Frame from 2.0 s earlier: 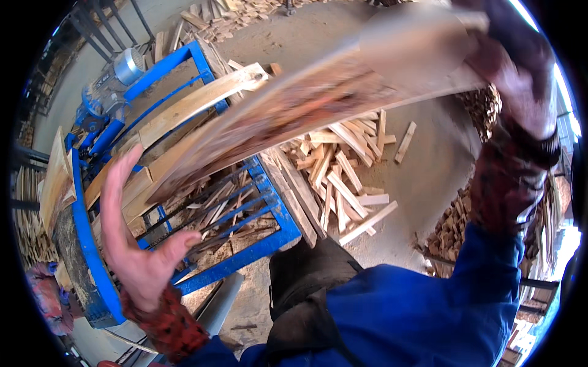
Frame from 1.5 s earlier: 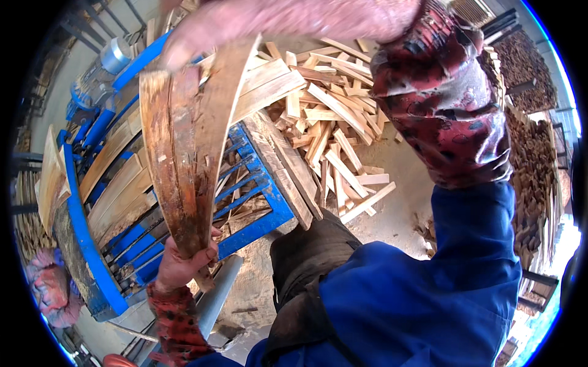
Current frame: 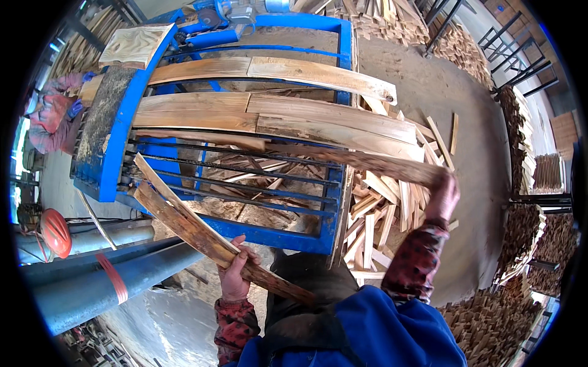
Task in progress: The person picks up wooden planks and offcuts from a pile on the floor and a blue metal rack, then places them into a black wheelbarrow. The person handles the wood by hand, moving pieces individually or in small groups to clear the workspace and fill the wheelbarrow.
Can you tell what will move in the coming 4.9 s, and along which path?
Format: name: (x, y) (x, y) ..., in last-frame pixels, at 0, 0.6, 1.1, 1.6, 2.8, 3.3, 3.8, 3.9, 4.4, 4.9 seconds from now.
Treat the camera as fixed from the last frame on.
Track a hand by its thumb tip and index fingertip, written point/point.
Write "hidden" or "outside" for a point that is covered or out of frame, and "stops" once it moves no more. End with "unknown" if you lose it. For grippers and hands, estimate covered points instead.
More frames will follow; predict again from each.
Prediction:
bundle of bark-edged wood slabs: (210, 239) (266, 207) (343, 296) (314, 284) (314, 294) (328, 339) outside outside hidden hidden
narrow bark-edged wood strip: (358, 160) (375, 275) (359, 294) hidden hidden hidden hidden hidden hidden hidden
left hand: (243, 252)/(241, 237) (282, 262)/(289, 246) (314, 333)/(322, 319) (303, 314)/(304, 304) (306, 304)/(306, 304) (326, 328)/(319, 331) (306, 323)/(304, 320) (301, 320)/(298, 317) (272, 312)/(268, 310) (254, 281)/(256, 278)
right hand: (449, 173)/(445, 167) (486, 227)/(474, 215) (403, 266)/(403, 259) (328, 268)/(331, 268) (289, 312)/(307, 308) (312, 348)/(320, 341) outside outside (285, 335)/(285, 333) (317, 316)/(319, 313)

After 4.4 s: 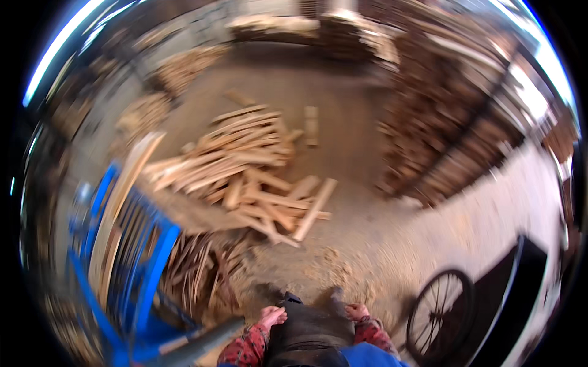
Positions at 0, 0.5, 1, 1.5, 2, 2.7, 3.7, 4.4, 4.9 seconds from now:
long tapered bark-edged offcut: hidden (123, 182) (123, 182) (123, 182) (127, 191) (112, 156) (141, 276) (171, 280) (170, 279)
pale flat wooden plank: hidden (130, 184) (130, 184) (130, 184) (130, 184) (130, 184) (130, 184) (135, 180) (150, 138)
left hand: (280, 309)/(279, 311) (225, 304)/(230, 303) (169, 320)/(183, 313) (163, 318)/(175, 312) (165, 319)/(176, 315) (166, 321)/(178, 319) (143, 270)/(149, 262) (161, 278)/(164, 271) (160, 276)/(165, 269)
right hand: (345, 307)/(347, 307) (300, 268)/(305, 266) (207, 254)/(208, 248) (171, 186)/(173, 184) (140, 171)/(140, 163) (141, 144)/(146, 136) (151, 249)/(158, 247) (143, 178)/(132, 171) (166, 152)/(162, 141)

